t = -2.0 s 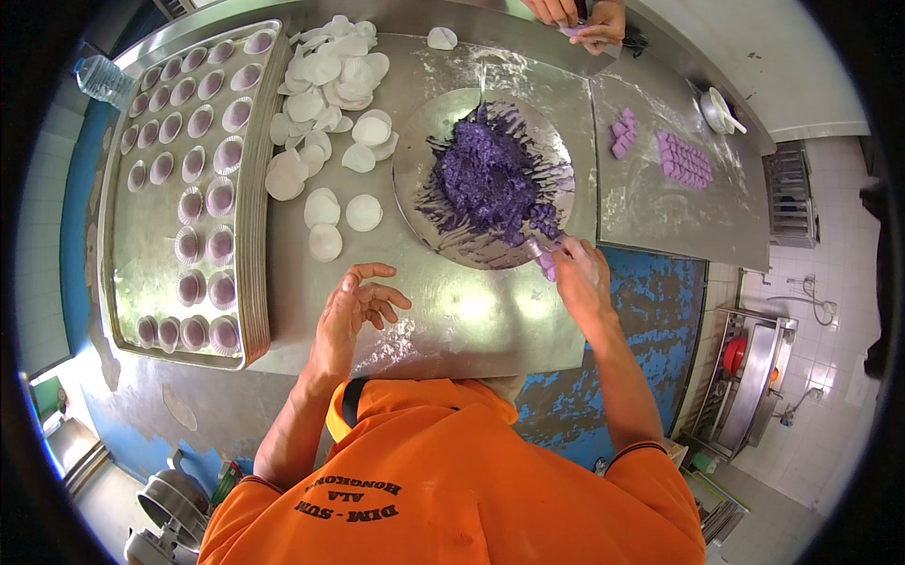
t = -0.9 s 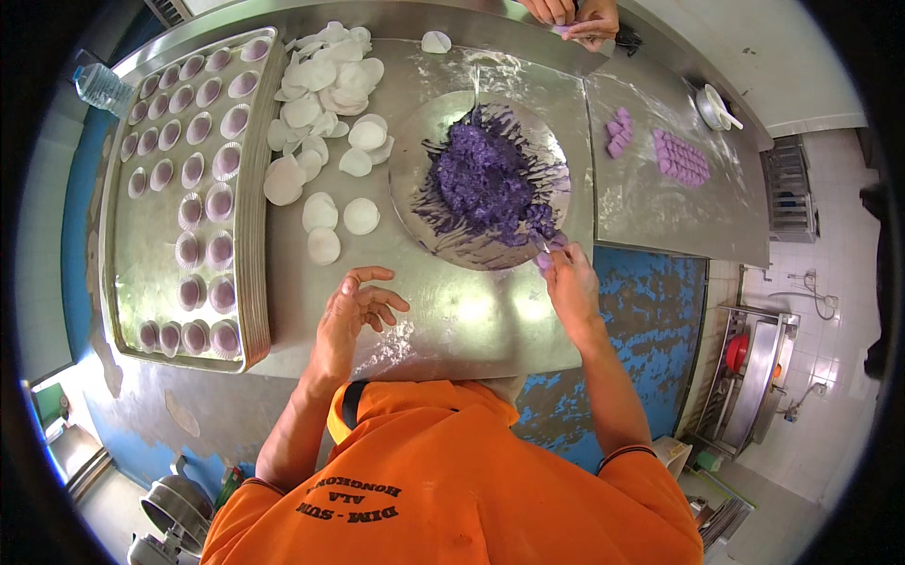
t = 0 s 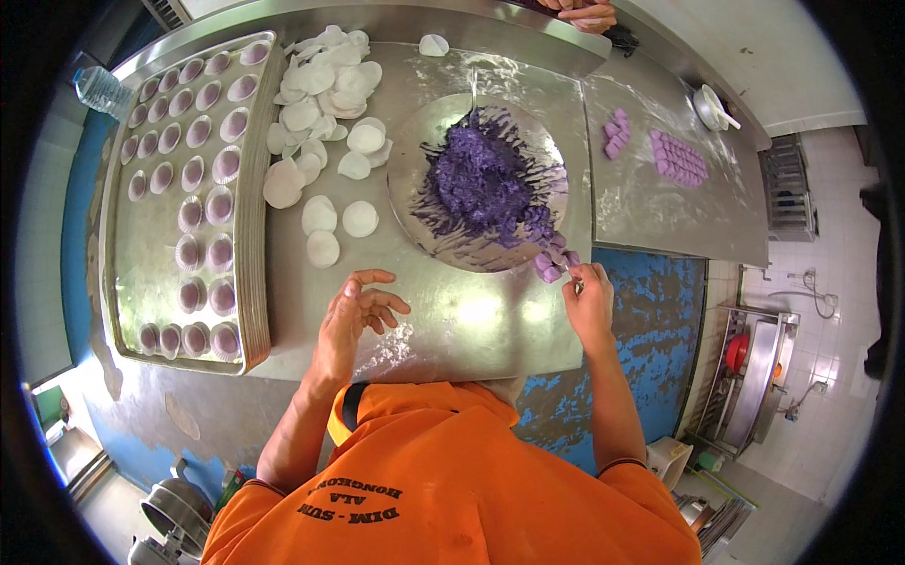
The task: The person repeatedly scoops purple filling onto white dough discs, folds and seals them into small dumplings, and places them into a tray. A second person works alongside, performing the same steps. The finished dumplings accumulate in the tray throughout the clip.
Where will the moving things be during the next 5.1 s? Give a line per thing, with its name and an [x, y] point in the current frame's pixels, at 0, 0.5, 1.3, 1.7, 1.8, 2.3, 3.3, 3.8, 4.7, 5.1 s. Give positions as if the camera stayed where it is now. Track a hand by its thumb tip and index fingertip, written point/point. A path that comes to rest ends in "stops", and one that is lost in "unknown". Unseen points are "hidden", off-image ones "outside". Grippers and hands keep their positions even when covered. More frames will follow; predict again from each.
metal spoon: [560, 263] [528, 233] [520, 230] [514, 226] [513, 232] [506, 245] [502, 257] [489, 263] [469, 270] [503, 245]
left hand: [347, 277]/[391, 281] [346, 277]/[391, 281] [405, 252]/[422, 256] [404, 251]/[421, 254] stops
right hand: [567, 282]/[570, 268] [536, 255]/[535, 244] [526, 253]/[532, 237] [525, 248]/[528, 234] [519, 254]/[521, 242] [515, 265]/[515, 255] [514, 285]/[510, 262] [503, 286]/[499, 273] [477, 290]/[474, 280] [511, 267]/[511, 260]

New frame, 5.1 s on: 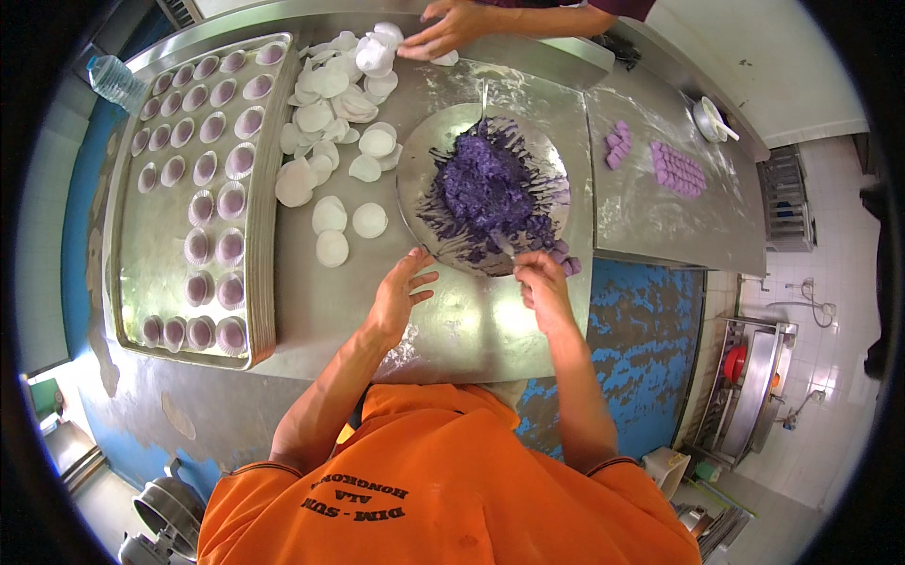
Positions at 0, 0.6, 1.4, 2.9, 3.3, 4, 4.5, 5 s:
metal spoon: [508, 250] [528, 242] [525, 245] [541, 253] [548, 267] [508, 261] [500, 256] [510, 259]
right hand: [515, 271]/[514, 265] [538, 253]/[537, 250] [534, 251]/[534, 250] [551, 261]/[552, 261] [557, 278]/[560, 275] [515, 282]/[513, 270] [517, 265]/[513, 262] [523, 273]/[517, 265]

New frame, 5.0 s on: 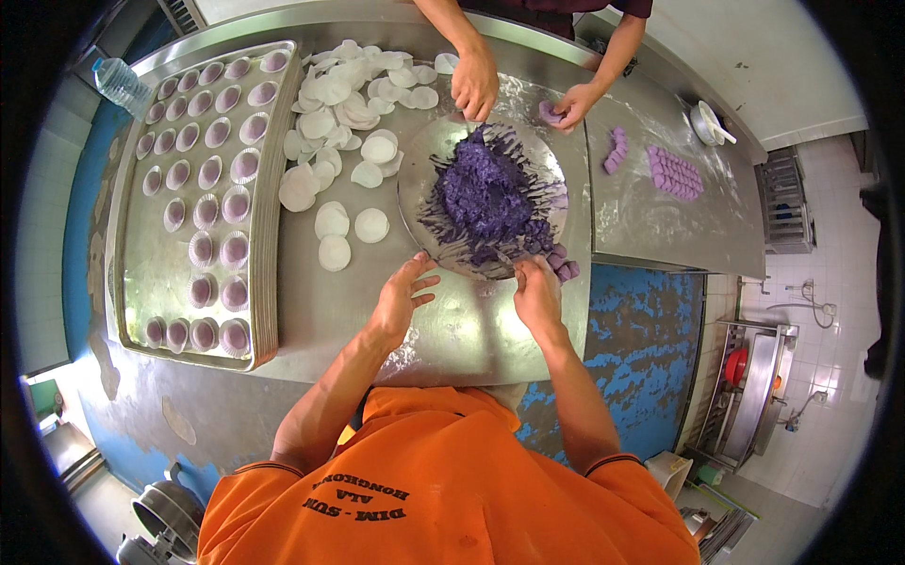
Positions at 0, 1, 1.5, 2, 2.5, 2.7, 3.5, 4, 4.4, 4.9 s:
metal spoon: [509, 263] [481, 291] [481, 291] [481, 291] [481, 291] [481, 291] [481, 291] [481, 291] [483, 269] [485, 265]
purple dough piece (dumpling): hidden [560, 297] [545, 311] [450, 331] [447, 336] [446, 338] [441, 346] [459, 355] [424, 318] [449, 293]
right hand: [522, 277]/[516, 269] [555, 292]/[563, 296] [540, 318]/[546, 309] [450, 342]/[453, 330] [400, 350]/[405, 299] [401, 346]/[405, 295] [441, 342]/[445, 335] [465, 353]/[471, 349] [487, 294]/[493, 278] [496, 283]/[495, 274]

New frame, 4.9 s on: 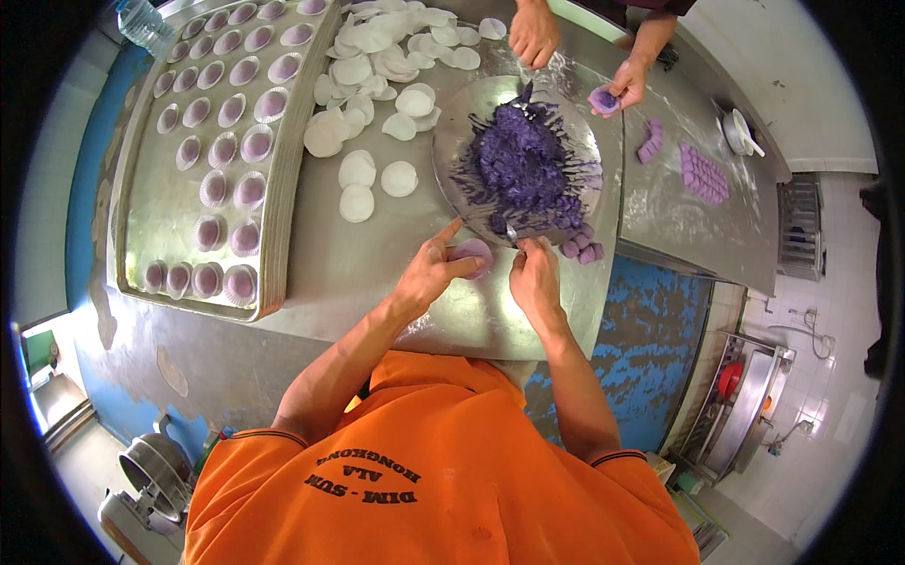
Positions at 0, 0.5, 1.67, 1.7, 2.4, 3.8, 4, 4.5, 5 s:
metal spoon: [512, 234] [536, 232] [501, 244] [501, 244] [528, 233] [536, 253] stops
purple dough piece (dumpling): [472, 258] [475, 261] [469, 229] [470, 230] [458, 226] [482, 303] stops
left hand: [475, 264]/[459, 223] [479, 266]/[460, 223] [481, 233]/[477, 213] [485, 236]/[478, 213] [461, 226]/[464, 210] [472, 300]/[492, 277] [469, 298]/[494, 275] [485, 294]/[495, 280] [478, 302]/[500, 278]
right hand: [521, 254]/[521, 245] [544, 252]/[539, 245] [516, 267]/[512, 253] [516, 267]/[513, 253] [537, 259]/[536, 242] [500, 315]/[511, 302] [499, 316]/[509, 303] [500, 310]/[510, 301] [501, 306]/[509, 294]

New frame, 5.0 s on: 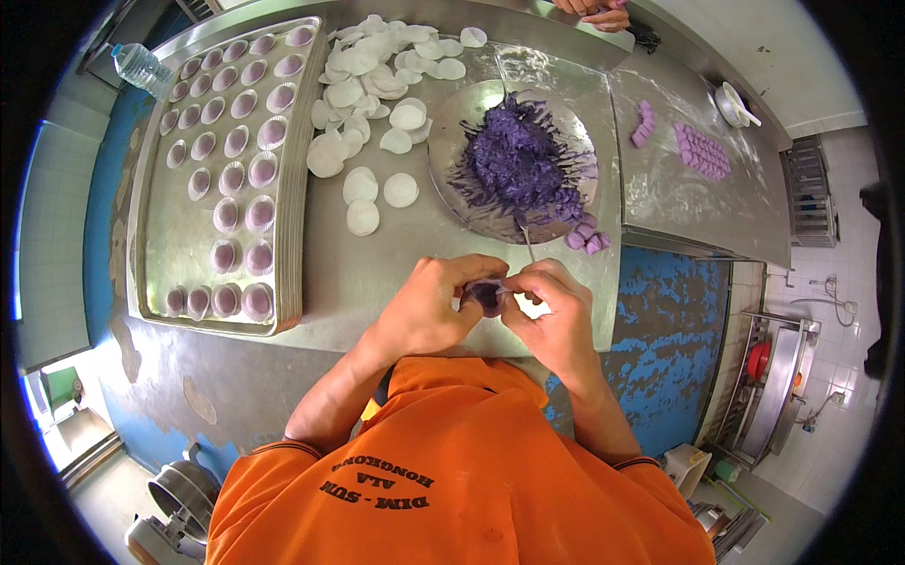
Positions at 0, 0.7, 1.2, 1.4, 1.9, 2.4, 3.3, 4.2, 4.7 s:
purple dough piece (dumpling): [485, 295] [489, 288] [492, 279] [494, 283] [494, 284] [484, 287] [498, 326] [509, 321] [511, 334]
left hand: [482, 296]/[501, 270] [483, 287]/[500, 270] [494, 285]/[511, 263] [490, 284]/[503, 266] [487, 264]/[503, 254] [469, 271]/[494, 288] [498, 296]/[501, 325] [502, 278]/[521, 318] [510, 265]/[520, 348]
right hand: [505, 298]/[511, 284] [504, 299]/[510, 287] [509, 289]/[514, 280] [506, 295]/[513, 283] [507, 289]/[516, 281] [487, 309]/[496, 301] [499, 347]/[514, 329] [504, 350]/[520, 330] [505, 352]/[522, 333]

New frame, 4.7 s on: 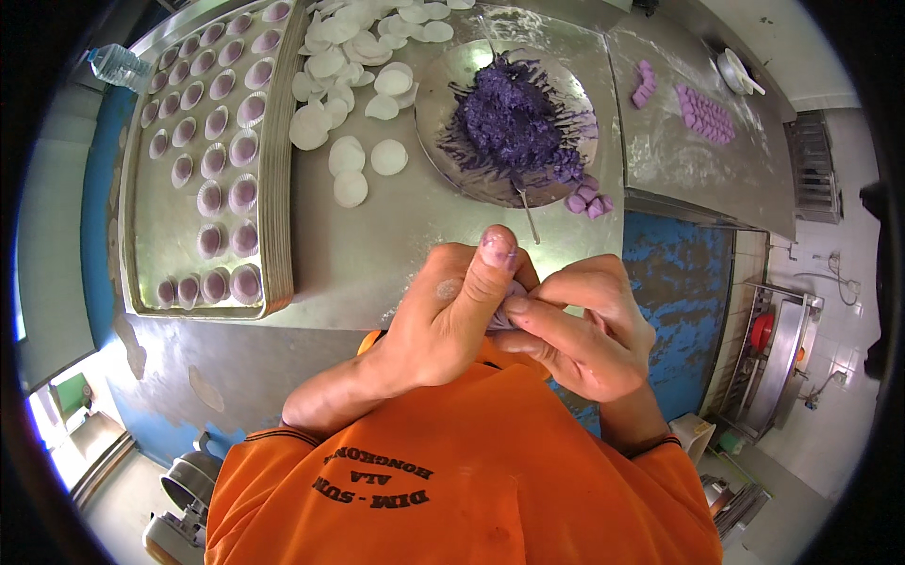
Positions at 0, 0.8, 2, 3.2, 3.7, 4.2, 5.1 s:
purple dough piece (dumpling): [506, 307] [504, 285] [479, 270] [332, 166] [191, 246] stops
white paper liner: [346, 154] [346, 154] [346, 154] [326, 176] [191, 251] stops
left hand: [500, 227]/[517, 322] [481, 237]/[514, 293] [452, 231]/[499, 215] [312, 317]/[339, 298] [299, 350]/[320, 329] [297, 347]/[319, 327] [379, 249]/[414, 250]
right hand: [501, 327]/[518, 305] [493, 326]/[517, 289] [466, 297]/[490, 243] [327, 180]/[326, 158] [198, 252]/[191, 244] [203, 255]/[194, 239] [595, 214]/[604, 195]

